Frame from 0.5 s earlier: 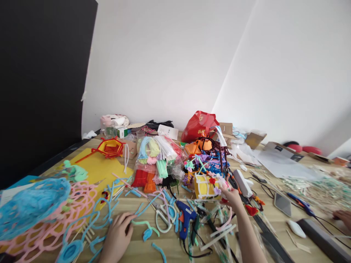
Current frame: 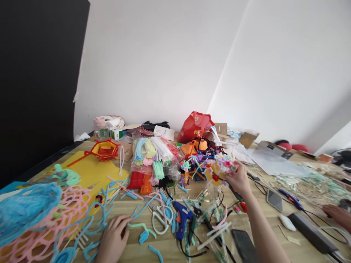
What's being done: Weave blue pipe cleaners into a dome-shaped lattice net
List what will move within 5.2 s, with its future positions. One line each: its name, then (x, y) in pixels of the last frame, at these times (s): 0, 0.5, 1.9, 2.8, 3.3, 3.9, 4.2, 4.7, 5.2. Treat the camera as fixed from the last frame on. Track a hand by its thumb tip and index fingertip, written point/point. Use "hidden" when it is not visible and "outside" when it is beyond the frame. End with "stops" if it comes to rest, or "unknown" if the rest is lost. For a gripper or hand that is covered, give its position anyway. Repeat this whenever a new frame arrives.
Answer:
blue hot glue gun: (182, 217) (182, 217) (182, 217) (181, 214) (192, 206) (184, 220) stops
yellow craft lantern with flowers: (222, 169) (228, 168) (228, 179) (229, 181) (229, 181) (227, 181) (229, 179) (227, 180) (226, 183)
right hand: (227, 174)/(233, 163) (232, 172)/(239, 160) (228, 180)/(241, 175) (183, 214)/(182, 205) (191, 210)/(195, 203) (220, 188)/(224, 184) (232, 177)/(242, 170) (224, 175)/(233, 175) (174, 197)/(176, 199)

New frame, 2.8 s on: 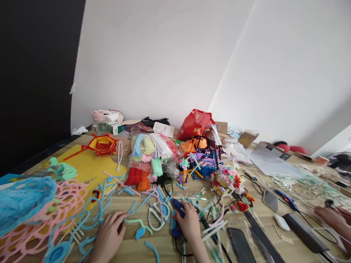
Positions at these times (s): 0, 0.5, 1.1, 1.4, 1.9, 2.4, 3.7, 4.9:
blue hot glue gun: (178, 212) (190, 205) (182, 219) (182, 219) (182, 219) (182, 219) (185, 205) (195, 204)
long blue pipe cleaner: (129, 214) (129, 215) (129, 214) (129, 214) (130, 214) (128, 216) (110, 231) (110, 231)
short blue pipe cleaner piece: hidden hidden hidden hidden hidden hidden (190, 190) (179, 205)
left hand: (123, 222)/(129, 216) (123, 222)/(129, 217) (123, 222)/(129, 217) (123, 221)/(129, 216) (122, 223)/(129, 216) (122, 224)/(130, 217) (185, 221)/(185, 215) (173, 200)/(179, 204)
right hand: (180, 212)/(180, 203) (189, 209)/(193, 201) (218, 188)/(223, 184) (231, 177)/(241, 171) (223, 175)/(232, 175) (172, 194)/(174, 197) (196, 184)/(193, 191) (182, 208)/(178, 208)

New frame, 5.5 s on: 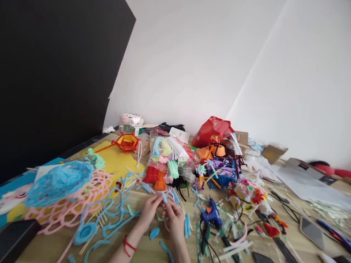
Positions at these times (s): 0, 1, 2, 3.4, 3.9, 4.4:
short blue pipe cleaner piece: (165, 198) (168, 204) (166, 205) (164, 203) (166, 207) (166, 210)
left hand: (165, 196)/(166, 201) (166, 209)/(167, 211) (163, 210)/(166, 214) (165, 207)/(165, 210) (168, 210)/(169, 214) (165, 212)/(167, 220)
right hand: (168, 204)/(166, 202) (167, 213)/(166, 210) (165, 214)/(164, 210) (166, 214)/(163, 212) (166, 214)/(163, 214) (167, 216)/(166, 221)

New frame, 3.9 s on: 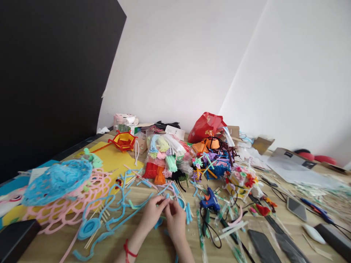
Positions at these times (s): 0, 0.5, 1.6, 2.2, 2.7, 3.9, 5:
short blue pipe cleaner piece: (167, 197) (167, 200) (167, 197) (158, 191) (166, 198) (165, 196) (161, 208)
left hand: (169, 200)/(169, 204) (166, 202)/(168, 210) (168, 200)/(169, 209) (162, 192)/(163, 199) (163, 194)/(164, 190) (158, 193)/(156, 199) (161, 195)/(160, 197)
right hand: (167, 203)/(164, 205) (168, 205)/(167, 211) (170, 204)/(169, 207) (187, 197)/(185, 203) (171, 201)/(169, 200) (173, 199)/(171, 202) (163, 208)/(163, 211)

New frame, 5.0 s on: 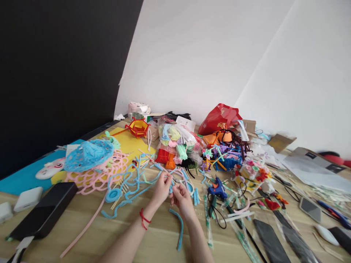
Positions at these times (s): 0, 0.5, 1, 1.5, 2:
long blue pipe cleaner: (137, 194) (137, 194) (137, 194) (131, 184) (128, 191)
short blue pipe cleaner piece: (172, 187) (198, 192) (195, 193) (197, 184) (180, 185)
left hand: (172, 177)/(171, 178) (132, 162)/(131, 161) (179, 190)/(178, 193) (148, 172)/(148, 171) (166, 182)/(160, 191)
right hand: (174, 187)/(174, 190) (195, 190)/(197, 186) (196, 196)/(195, 195) (195, 186)/(195, 187) (178, 186)/(176, 196)

